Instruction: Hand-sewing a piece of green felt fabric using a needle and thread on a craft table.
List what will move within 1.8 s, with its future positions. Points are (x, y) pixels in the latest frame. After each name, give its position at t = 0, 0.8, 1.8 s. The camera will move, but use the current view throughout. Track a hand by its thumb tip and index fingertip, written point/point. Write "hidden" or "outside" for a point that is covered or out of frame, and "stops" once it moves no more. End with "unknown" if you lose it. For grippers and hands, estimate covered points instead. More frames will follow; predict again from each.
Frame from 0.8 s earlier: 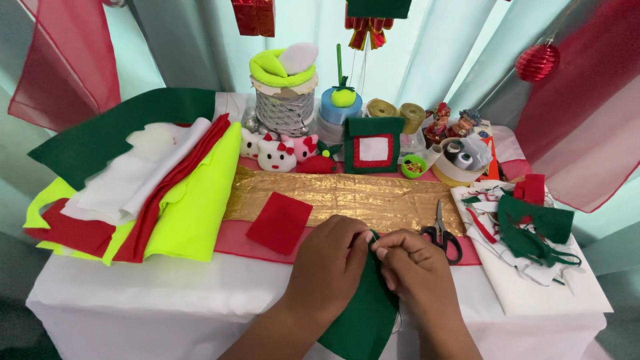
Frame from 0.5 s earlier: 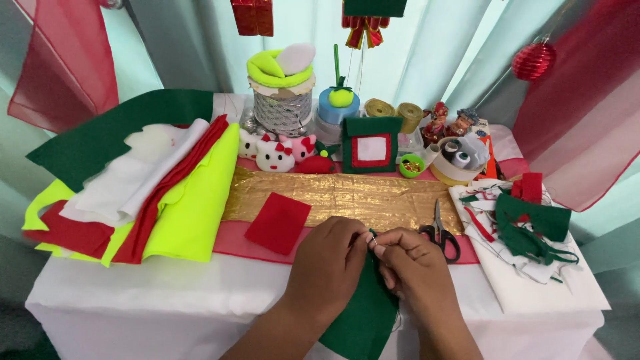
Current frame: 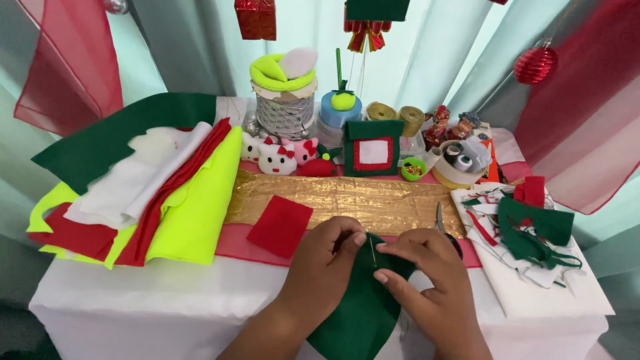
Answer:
sewing needle with thread: (373, 252) (387, 240) (521, 239)
left hand: (363, 233)/(366, 239) (381, 250)/(381, 260) (380, 248)/(379, 262)
right hand: (378, 268)/(378, 247) (394, 246)/(385, 243) (532, 234)/(540, 241)

